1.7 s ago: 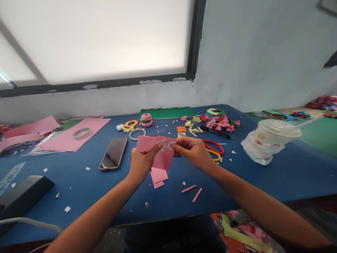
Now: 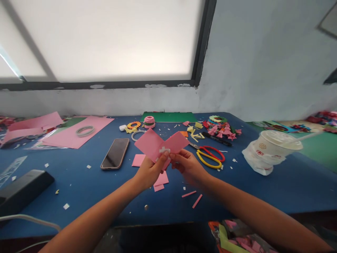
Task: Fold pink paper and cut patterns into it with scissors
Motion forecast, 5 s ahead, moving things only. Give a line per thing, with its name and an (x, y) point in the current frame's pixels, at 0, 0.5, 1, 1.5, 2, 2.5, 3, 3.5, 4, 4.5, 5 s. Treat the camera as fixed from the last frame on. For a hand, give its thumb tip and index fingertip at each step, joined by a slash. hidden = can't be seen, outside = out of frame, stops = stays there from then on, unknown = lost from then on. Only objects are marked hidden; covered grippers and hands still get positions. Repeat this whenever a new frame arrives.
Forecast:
folded pink paper with cut pattern: (162, 146) (162, 147) (162, 148) (156, 146) (155, 143) (148, 139) (137, 136) (149, 140) stops
scissors with red and yellow handles: (205, 154) (205, 154) (205, 154) (203, 154) (203, 154) (205, 144) (195, 164) (190, 164) (190, 164) stops
left hand: (168, 152)/(167, 162) (168, 152)/(167, 164) (167, 152)/(166, 168) (164, 147)/(163, 164) (162, 145)/(162, 163) (155, 140)/(156, 161) (145, 139)/(147, 158) (156, 142)/(157, 154) (158, 143)/(157, 155) (158, 142)/(157, 156) (158, 142)/(155, 159)
right hand: (171, 155)/(172, 157) (170, 159)/(170, 160) (169, 160)/(171, 171) (198, 156)/(206, 154) (206, 158)/(212, 158) (200, 153)/(197, 150) (205, 177)/(197, 170) (195, 173)/(194, 172) (195, 172)/(194, 173) (191, 173)/(195, 175) (183, 173)/(191, 179)

